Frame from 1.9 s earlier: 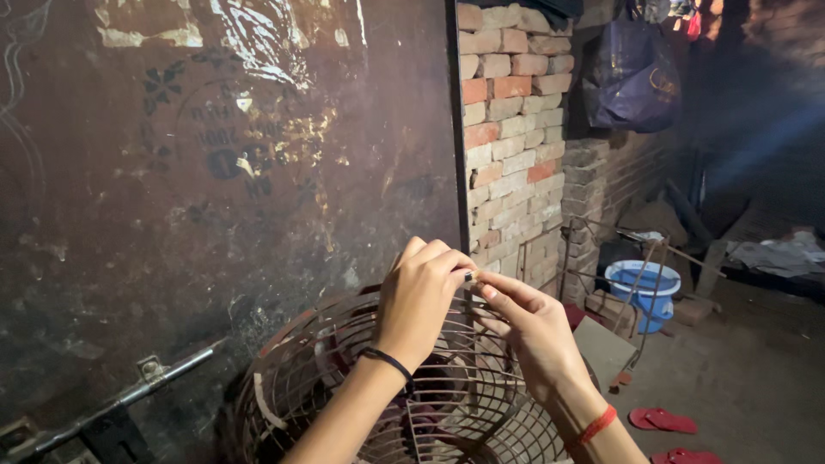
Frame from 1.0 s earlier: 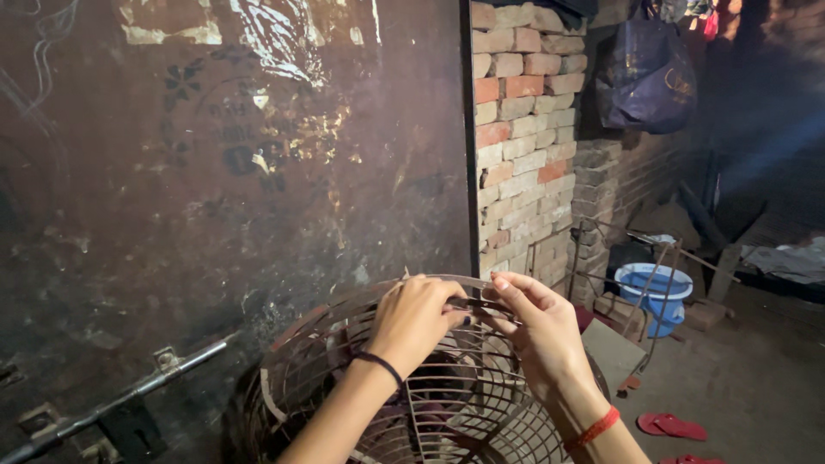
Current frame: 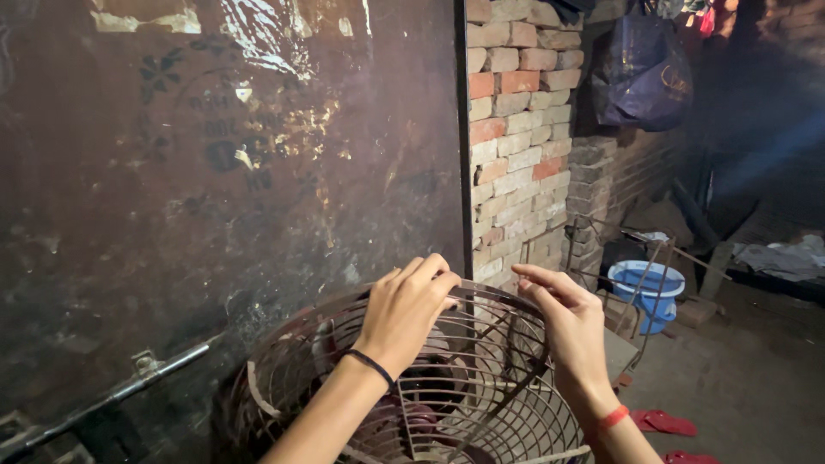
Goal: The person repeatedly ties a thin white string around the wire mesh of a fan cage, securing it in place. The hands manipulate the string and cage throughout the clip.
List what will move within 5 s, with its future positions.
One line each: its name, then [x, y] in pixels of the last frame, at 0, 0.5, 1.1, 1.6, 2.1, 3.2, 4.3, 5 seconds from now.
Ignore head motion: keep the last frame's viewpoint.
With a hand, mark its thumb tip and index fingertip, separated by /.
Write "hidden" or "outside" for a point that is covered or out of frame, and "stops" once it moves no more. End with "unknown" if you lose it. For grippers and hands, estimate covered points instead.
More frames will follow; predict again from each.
left hand: [450, 303]/[451, 289] [457, 298]/[454, 286] [450, 292]/[456, 278] [473, 289]/[466, 286] [469, 290]/[465, 283] [456, 286]/[452, 287] [454, 289]/[452, 290] [462, 284]/[465, 284]
right hand: [527, 286]/[518, 271] [494, 293]/[490, 280] [485, 293]/[488, 277] [488, 291]/[490, 273] [489, 294]/[490, 278] [487, 296]/[485, 281] [487, 299]/[485, 290] [485, 297]/[484, 288]

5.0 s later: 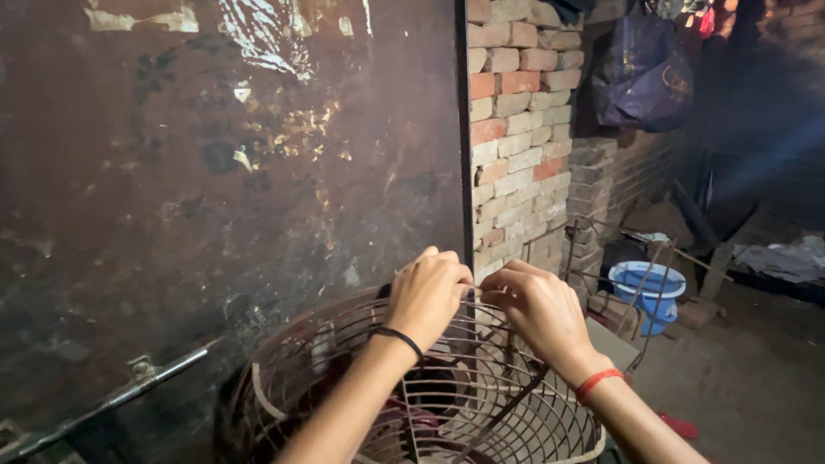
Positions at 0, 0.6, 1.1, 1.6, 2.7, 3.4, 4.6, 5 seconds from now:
right hand: [489, 299]/[488, 290] [485, 297]/[485, 283] [518, 293]/[509, 272] [508, 302]/[505, 288] [501, 300]/[500, 288] stops

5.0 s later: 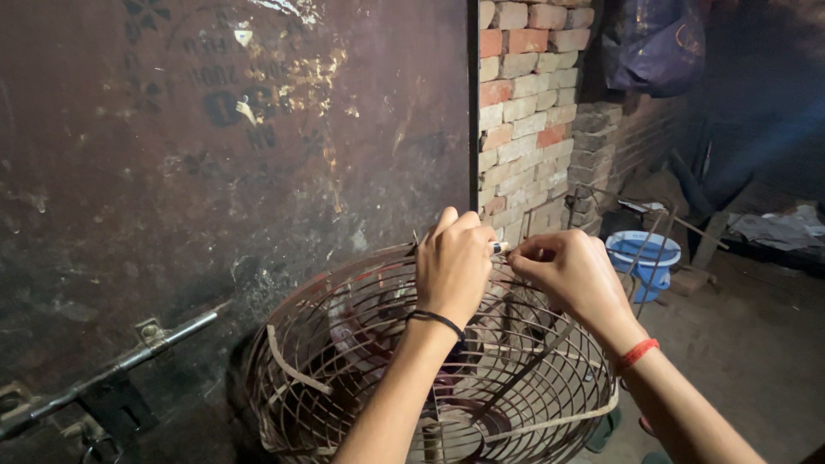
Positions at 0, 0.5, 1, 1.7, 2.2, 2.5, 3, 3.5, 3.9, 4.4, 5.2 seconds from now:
right hand: [520, 260]/[523, 256] [510, 252]/[530, 230] [510, 257]/[515, 244] [508, 257]/[525, 248] [507, 262]/[517, 258] [513, 270]/[515, 259] [515, 266]/[515, 258] [511, 257]/[520, 256] [513, 263]/[515, 258] [511, 263]/[509, 254] [511, 266]/[501, 241]

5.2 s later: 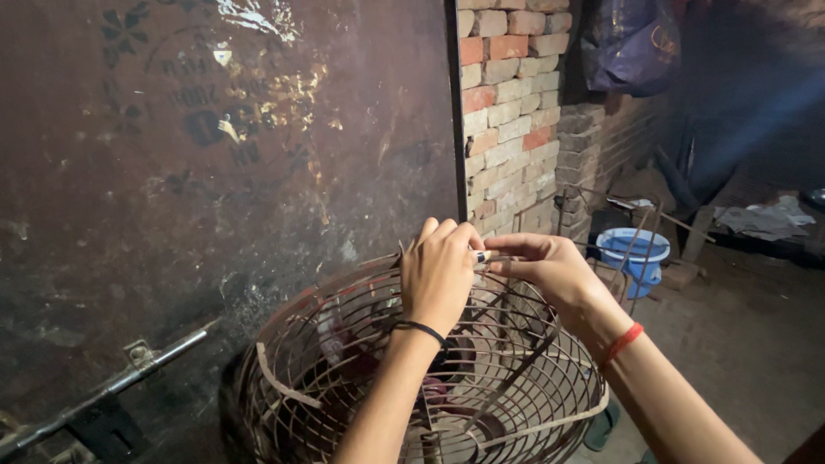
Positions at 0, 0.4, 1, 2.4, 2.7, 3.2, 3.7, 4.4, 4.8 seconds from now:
right hand: [497, 269]/[487, 245] [499, 267]/[509, 263] [497, 264]/[505, 260] [493, 269]/[481, 248] [496, 272]/[483, 251] [490, 266]/[485, 253] [493, 269]/[485, 257] [492, 255]/[479, 250] [489, 259]/[471, 245]

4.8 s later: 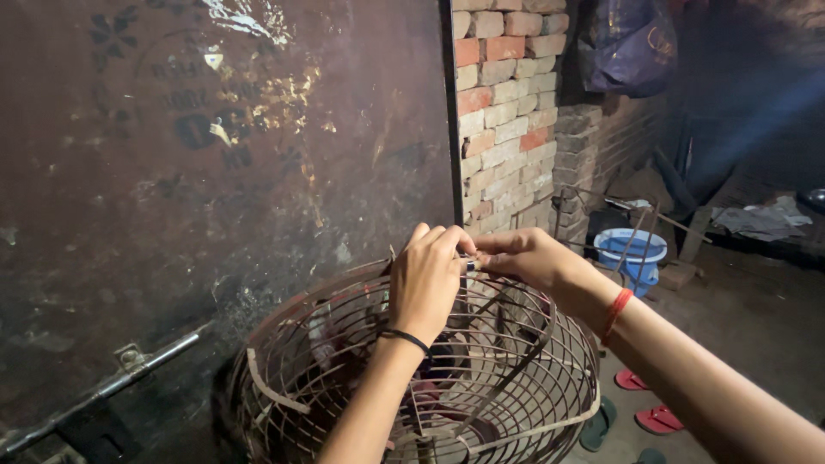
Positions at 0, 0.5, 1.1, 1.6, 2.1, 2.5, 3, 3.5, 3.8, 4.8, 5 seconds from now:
right hand: [483, 261]/[465, 247] [481, 259]/[477, 237] [474, 243]/[493, 225] [479, 242]/[487, 231] [493, 262]/[478, 258] [485, 256]/[475, 255] [482, 250]/[494, 253] [492, 264]/[480, 266] [479, 273]/[477, 265] [495, 282]/[484, 259] [493, 283]/[481, 256]

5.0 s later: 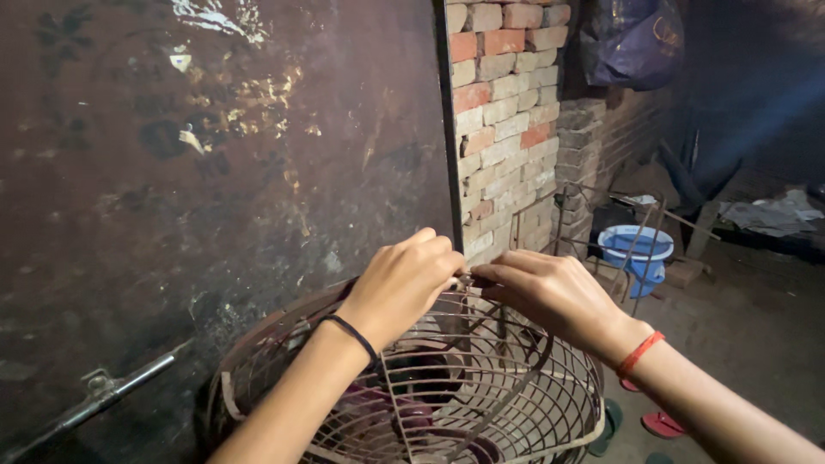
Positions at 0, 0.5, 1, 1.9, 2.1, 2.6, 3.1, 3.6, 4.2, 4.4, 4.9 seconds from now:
right hand: [490, 301]/[477, 270] [487, 294]/[478, 271] [517, 289]/[509, 266] [556, 326]/[557, 311] [560, 324]/[561, 311] [560, 329]/[561, 313] [584, 357]/[584, 347] [593, 378]/[590, 370] [594, 378]/[589, 370] [601, 387]/[602, 375] [575, 403]/[544, 409]

